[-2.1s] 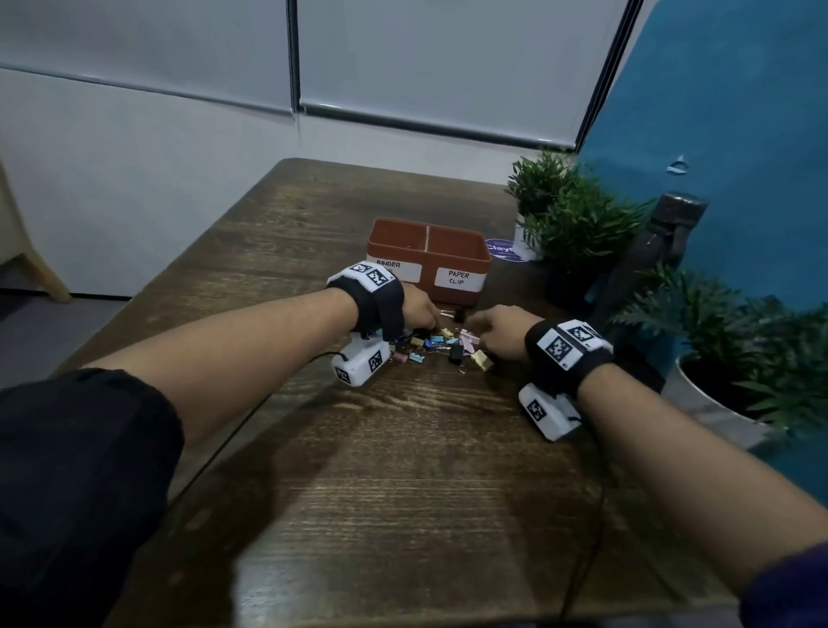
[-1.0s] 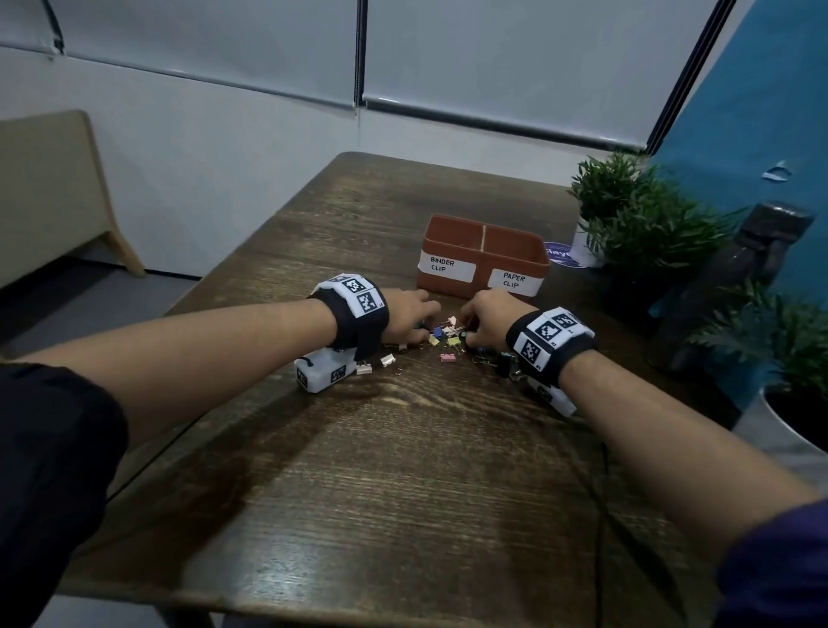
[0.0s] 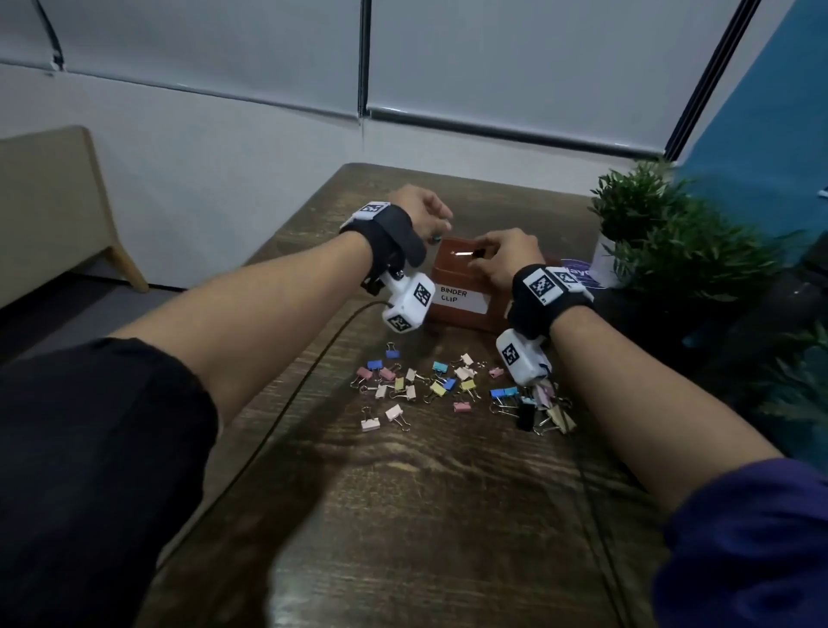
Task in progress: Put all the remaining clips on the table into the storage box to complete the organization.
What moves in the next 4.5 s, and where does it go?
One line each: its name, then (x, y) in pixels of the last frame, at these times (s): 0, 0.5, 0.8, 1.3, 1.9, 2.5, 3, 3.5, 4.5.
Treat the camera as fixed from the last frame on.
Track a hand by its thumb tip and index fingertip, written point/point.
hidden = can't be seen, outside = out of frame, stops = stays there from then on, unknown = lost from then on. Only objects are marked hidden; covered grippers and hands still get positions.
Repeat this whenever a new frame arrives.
large black binder clip: (525, 417) (525, 417) (524, 422) (500, 374) hidden hidden hidden hidden hidden
left hand: (449, 228)/(447, 222) (484, 256)/(485, 255) (528, 418)/(521, 396) (510, 392)/(503, 369) (525, 413)/(524, 395) (510, 313)/(510, 328) (533, 372)/(536, 354) (524, 374)/(516, 357) (507, 426)/(501, 410)
right hand: (471, 261)/(475, 242) (541, 323)/(532, 316) (557, 429)/(563, 406) (568, 411)/(561, 404) (555, 432)/(572, 430) (554, 348)/(570, 371) (531, 407)/(533, 371) (544, 412)/(557, 397) (521, 400)/(530, 395)

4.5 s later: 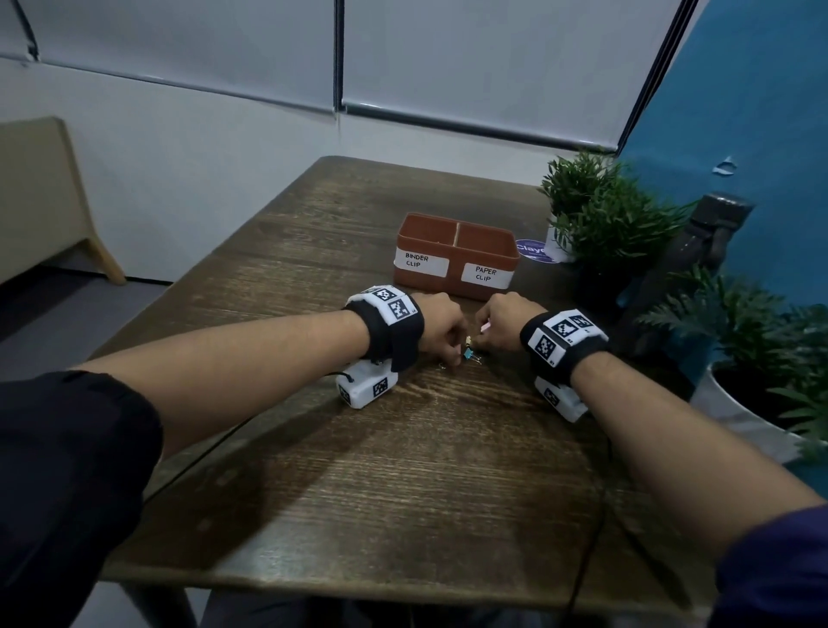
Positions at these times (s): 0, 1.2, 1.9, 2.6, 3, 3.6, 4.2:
large pink binder clip: (485, 326) (477, 202) (482, 200) hidden hidden hidden hidden
left hand: (459, 361)/(455, 350) (430, 220)/(425, 223) (443, 180)/(444, 209) (406, 230)/(401, 246) (362, 306)/(361, 308) (357, 351)/(364, 332) (357, 343)/(363, 332)
right hand: (473, 344)/(480, 339) (453, 218)/(467, 228) (448, 197)/(467, 224) (421, 179)/(416, 214) (410, 320)/(400, 300) (398, 353)/(394, 334) (407, 330)/(388, 311)

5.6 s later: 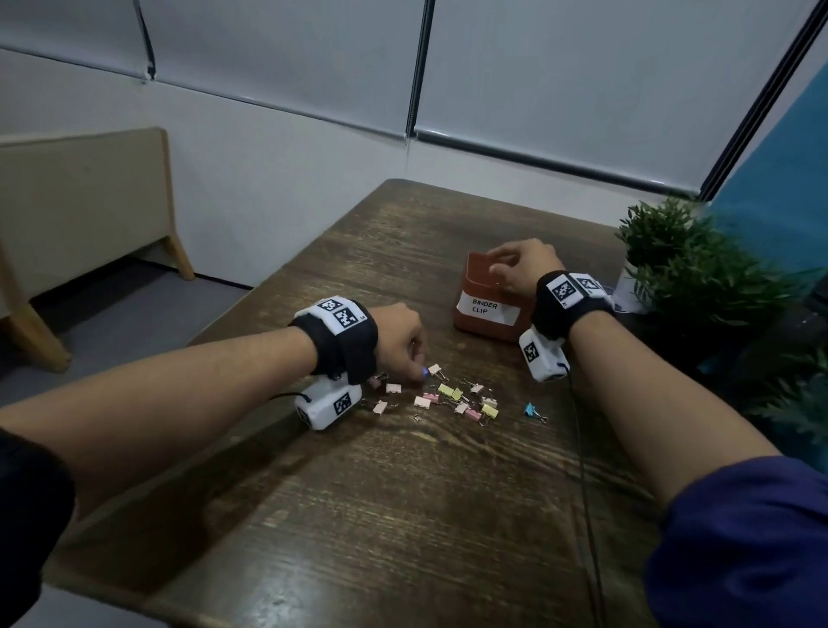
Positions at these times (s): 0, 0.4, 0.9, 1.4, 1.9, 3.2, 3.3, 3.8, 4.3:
left hand: (422, 371)/(415, 366) (497, 267)/(487, 265) (443, 336)/(446, 329) (380, 393)/(395, 385) (400, 356)/(376, 369) (393, 333)/(397, 348) (409, 371)/(397, 361) (400, 394)/(396, 375) (397, 362)/(377, 350)
right hand: (493, 268)/(488, 256) (526, 351)/(513, 348) (522, 412)/(519, 402) (519, 366)/(511, 370) (476, 413)/(478, 387) (492, 401)/(473, 382) (489, 406)/(476, 389) (492, 397)/(489, 373) (503, 378)/(513, 383)

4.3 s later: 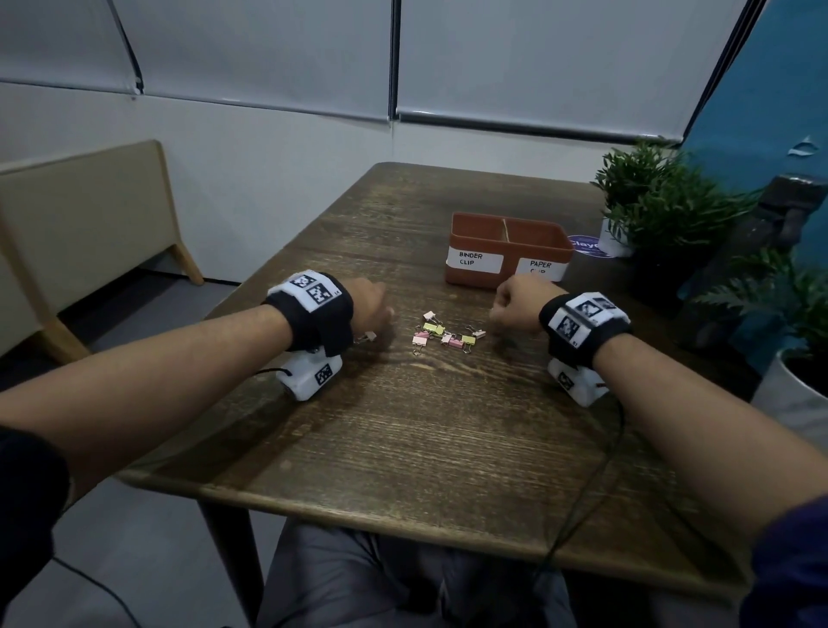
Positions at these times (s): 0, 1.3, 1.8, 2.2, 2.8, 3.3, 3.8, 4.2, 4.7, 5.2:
small yellow binder clip: (468, 339) (468, 339) (469, 337) (472, 335) (478, 336) (475, 335) (475, 309) hidden hidden hidden
left hand: (393, 308)/(376, 302) (402, 325)/(397, 321) (427, 272)/(426, 289) (439, 319)/(391, 320) (418, 294)/(411, 319) (425, 281)/(410, 298) (430, 335)/(405, 325) (426, 260)/(410, 272) (465, 226)/(460, 226) (440, 272)/(454, 276)
right hand: (490, 315)/(499, 318) (468, 324)/(490, 322) (467, 343)/(473, 330) (471, 340)/(485, 338) (511, 302)/(510, 306) (470, 342)/(477, 328) (480, 316)/(481, 309) (488, 213)/(491, 222) (530, 193)/(520, 192) (440, 328)/(457, 318)

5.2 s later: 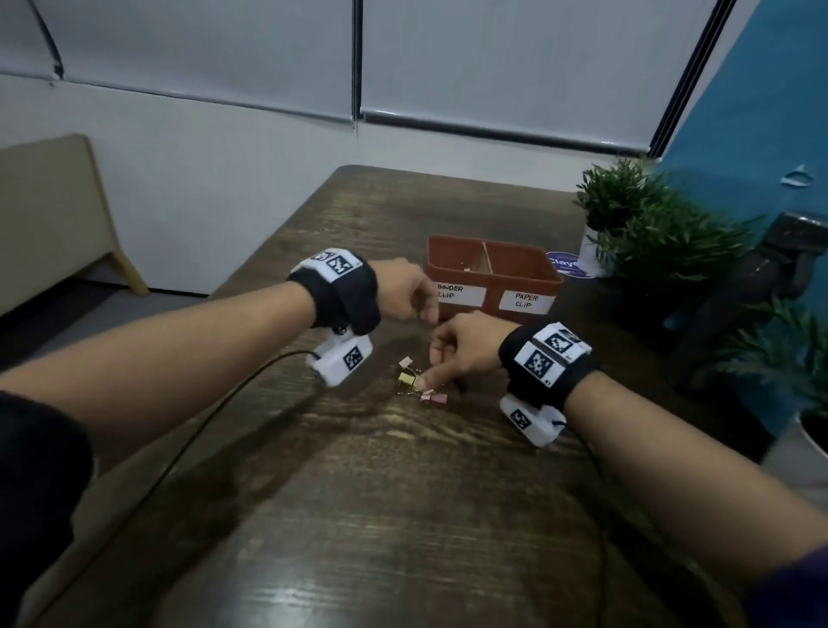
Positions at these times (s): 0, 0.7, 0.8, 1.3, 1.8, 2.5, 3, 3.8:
small pink binder clip: (439, 398) (459, 383) (464, 379) (472, 392) hidden hidden hidden hidden
left hand: (417, 315)/(433, 318) (386, 348)/(381, 345) (382, 342)/(387, 343) (407, 335)/(396, 361) (409, 394)/(393, 375) (432, 393)/(405, 369) (470, 384)/(455, 350) (471, 264)/(452, 261)
right hand: (420, 385)/(438, 367) (459, 378)/(452, 372) (465, 369)/(463, 363) (476, 335)/(497, 342) (462, 402)/(471, 389) (516, 339)/(539, 374) (621, 434)/(675, 438) (530, 235)/(528, 258)

